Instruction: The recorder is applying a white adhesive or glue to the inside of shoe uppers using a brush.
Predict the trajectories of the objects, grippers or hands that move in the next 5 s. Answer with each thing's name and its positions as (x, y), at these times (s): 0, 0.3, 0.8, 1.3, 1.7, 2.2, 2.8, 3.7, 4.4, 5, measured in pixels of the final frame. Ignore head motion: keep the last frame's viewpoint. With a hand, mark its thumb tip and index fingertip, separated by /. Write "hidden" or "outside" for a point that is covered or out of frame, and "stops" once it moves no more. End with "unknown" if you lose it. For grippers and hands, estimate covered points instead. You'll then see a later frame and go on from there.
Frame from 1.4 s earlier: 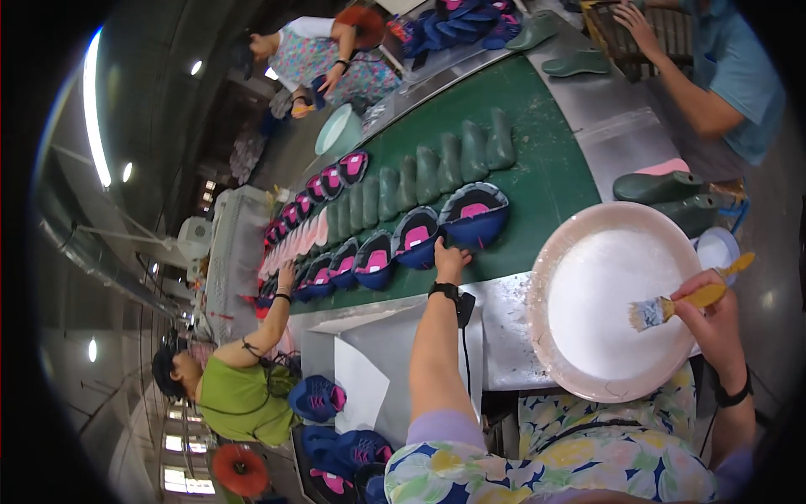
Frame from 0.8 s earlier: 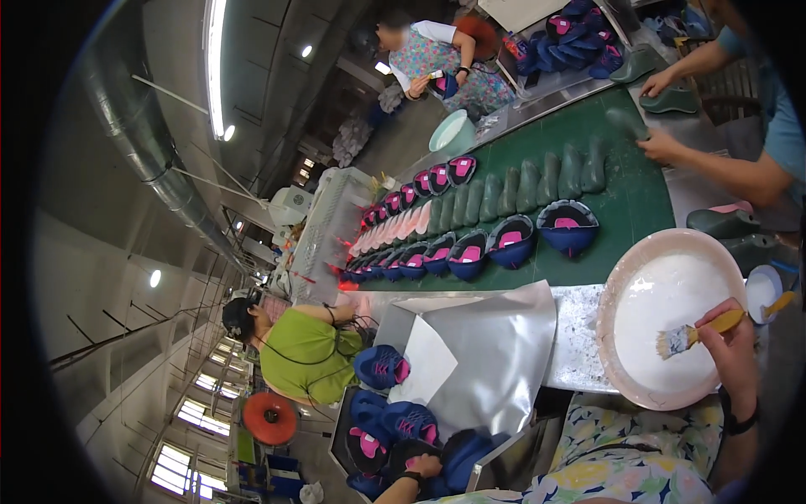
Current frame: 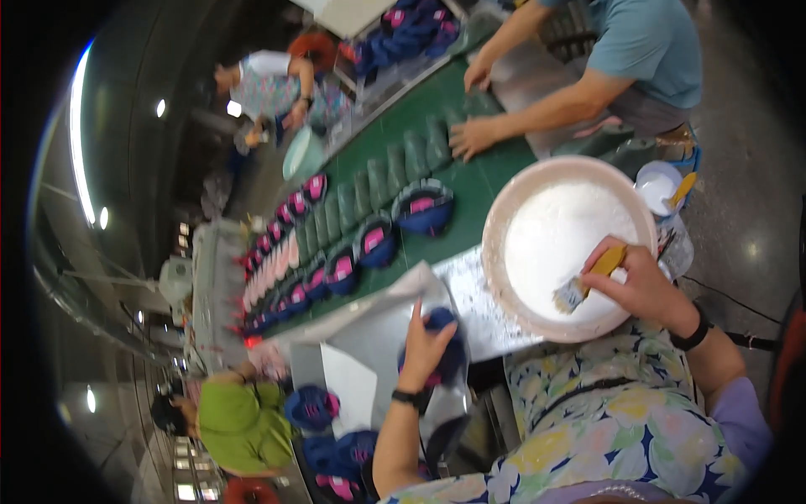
yellow-handled glue brush: (589, 278) (620, 236) (571, 247) (556, 201) (555, 256) (553, 242) (544, 283) (574, 263) (601, 235) (642, 225)
navy shoe upper with pink tongue: (437, 346) (430, 343) (396, 335) (497, 284) (514, 271) (531, 286) (517, 325) (501, 330) (453, 285) (414, 216)
left hand: (444, 329)/(419, 305) (416, 357)/(430, 337) (386, 332)/(371, 306) (446, 289)/(419, 261) (449, 278)/(411, 258) (439, 290)/(410, 273) (466, 287)/(487, 286) (432, 324)/(442, 313) (413, 322)/(411, 308) (396, 246)/(373, 229)
right hand: (593, 279)/(597, 269) (618, 233)/(620, 226) (566, 254)/(570, 242) (545, 216)/(555, 198) (544, 251)/(553, 248) (544, 238)/(556, 231) (545, 305)/(547, 285) (563, 275)/(569, 260) (598, 239)/(602, 227) (654, 213)/(650, 207)

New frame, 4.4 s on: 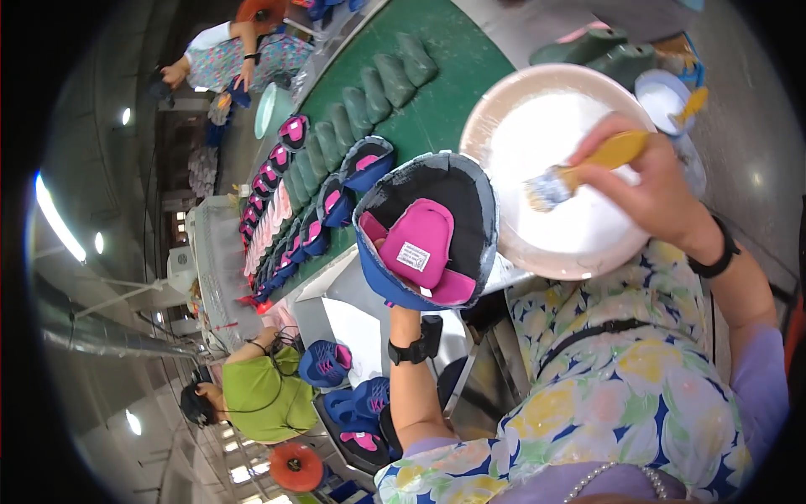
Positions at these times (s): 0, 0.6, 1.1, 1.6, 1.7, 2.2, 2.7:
yellow-handled glue brush: (586, 168) (638, 152) (607, 172) (623, 179) (608, 206) (538, 189) (548, 142)
navy shoe upper with pink tongue: (426, 233) (377, 162) (392, 171) stops
navy shoe upper with pink tongue: (451, 378) (454, 385) (456, 391) (428, 347) (438, 337) (440, 334) (417, 277)
left hand: (399, 272)/(395, 257) (372, 193)/(345, 181) (456, 407)/(436, 388) (385, 310)/(383, 318) (398, 289)/(397, 297) (431, 356)/(450, 328) (367, 264)/(355, 237)
right hand: (582, 173)/(586, 158) (652, 138)/(647, 130) (627, 144)/(623, 133) (633, 163)/(627, 154) (611, 197)/(609, 184) (531, 196)/(538, 184) (544, 153)/(546, 138)

